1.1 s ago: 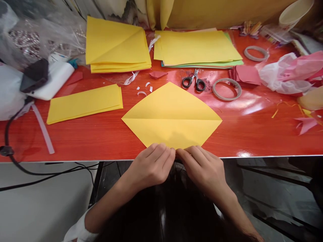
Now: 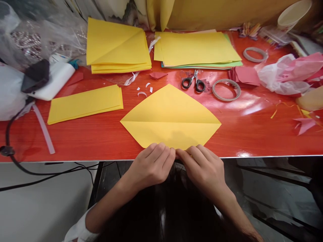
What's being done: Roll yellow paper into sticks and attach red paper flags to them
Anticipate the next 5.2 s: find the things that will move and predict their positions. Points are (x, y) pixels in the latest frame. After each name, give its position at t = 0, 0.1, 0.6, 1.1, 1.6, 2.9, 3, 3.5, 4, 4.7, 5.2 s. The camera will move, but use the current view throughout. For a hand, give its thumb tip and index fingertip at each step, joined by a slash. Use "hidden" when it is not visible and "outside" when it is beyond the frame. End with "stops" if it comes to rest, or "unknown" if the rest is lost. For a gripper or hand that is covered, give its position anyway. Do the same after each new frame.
yellow paper sheet for rolling: (171, 120) (171, 120) (171, 121) (172, 121) (169, 122) (171, 123) (171, 123) (169, 124) stops

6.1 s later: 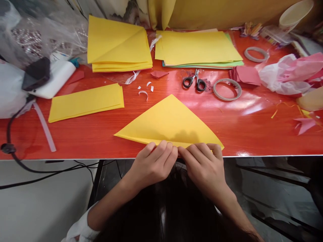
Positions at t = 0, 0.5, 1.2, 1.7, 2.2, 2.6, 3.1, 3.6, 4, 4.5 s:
yellow paper sheet for rolling: (170, 126) (169, 128) (168, 130) (168, 129) (167, 130) (167, 131) (165, 133) (164, 132) (165, 132) (166, 133)

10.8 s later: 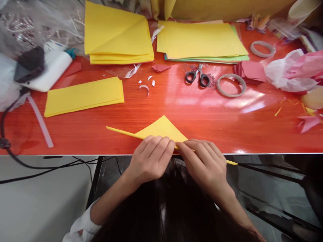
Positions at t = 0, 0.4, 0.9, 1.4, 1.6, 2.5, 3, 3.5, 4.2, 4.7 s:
yellow paper sheet for rolling: (167, 132) (167, 135) (166, 135) (168, 134) (168, 136) (168, 137) (171, 140) (176, 143) (175, 140) (177, 128)
left hand: (170, 148)/(174, 141) (172, 150)/(176, 141) (170, 149)/(173, 143) (172, 148)/(176, 141) (171, 149)/(175, 142) (170, 148)/(174, 139) (171, 151)/(175, 142) (168, 147)/(174, 138) (161, 144)/(171, 132) (166, 123)/(172, 123)
right hand: (184, 151)/(178, 146) (187, 148)/(181, 144) (184, 148)/(180, 147) (185, 147)/(179, 145) (184, 147)/(180, 146) (185, 149)/(179, 144) (186, 149)/(182, 147) (184, 148)/(180, 144) (192, 142)/(184, 141) (191, 136)/(185, 131)

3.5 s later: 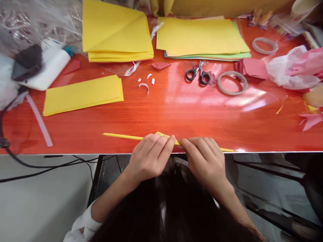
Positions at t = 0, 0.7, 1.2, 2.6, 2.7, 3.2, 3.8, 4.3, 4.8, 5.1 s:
yellow paper sheet for rolling: (176, 142) (176, 139) (181, 126) (181, 125) (181, 126) (179, 126) (176, 127) (178, 118) (189, 114) (202, 111)
roll of tape: (232, 83) (232, 83) (232, 83) (232, 83) (232, 83) (232, 83) (232, 83) (232, 83) (232, 79) (254, 58)
left hand: (168, 145)/(174, 137) (161, 143)/(171, 130) (166, 121)/(172, 121) (166, 126)/(167, 127) (166, 128)/(166, 127) (167, 126)/(166, 127) (167, 126)/(168, 128) (169, 127)/(172, 123) (173, 123)/(176, 123) (185, 114)/(184, 118)
right hand: (184, 147)/(180, 143) (193, 140)/(184, 140) (191, 135)/(185, 129) (192, 126)/(188, 129) (192, 126)/(190, 130) (184, 126)/(183, 128) (183, 126)/(182, 129) (181, 122)/(181, 126) (218, 87)/(223, 85) (246, 70)/(247, 71)

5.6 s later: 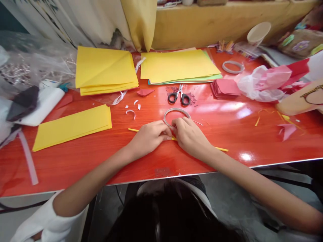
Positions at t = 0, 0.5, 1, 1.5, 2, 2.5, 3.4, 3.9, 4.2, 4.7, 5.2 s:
yellow paper sheet for rolling: (175, 138) (168, 138) (168, 138) (168, 138) (168, 138) (168, 138) (171, 134) (171, 132) (173, 131) (171, 136) (170, 137)
roll of tape: (177, 118) (175, 117) (178, 118) (177, 117) (181, 120) (185, 118) (206, 109) (205, 112) stops
left hand: (169, 135)/(170, 136) (168, 124)/(163, 122) (166, 124)/(167, 120) (167, 125)/(166, 125) (167, 127)/(168, 128) (167, 126)/(168, 128) (163, 135)/(171, 128) (162, 132)/(170, 127) (166, 134)/(171, 128) (167, 136)/(171, 131) (169, 139)/(171, 131)
right hand: (175, 127)/(173, 130) (174, 127)/(172, 131) (172, 127)/(165, 120) (173, 126)/(168, 124) (174, 127)/(171, 128) (177, 122)/(173, 124) (193, 111)/(196, 90) (182, 133)/(177, 128) (182, 134)/(177, 132) (175, 139)/(172, 134) (176, 141)/(171, 135)

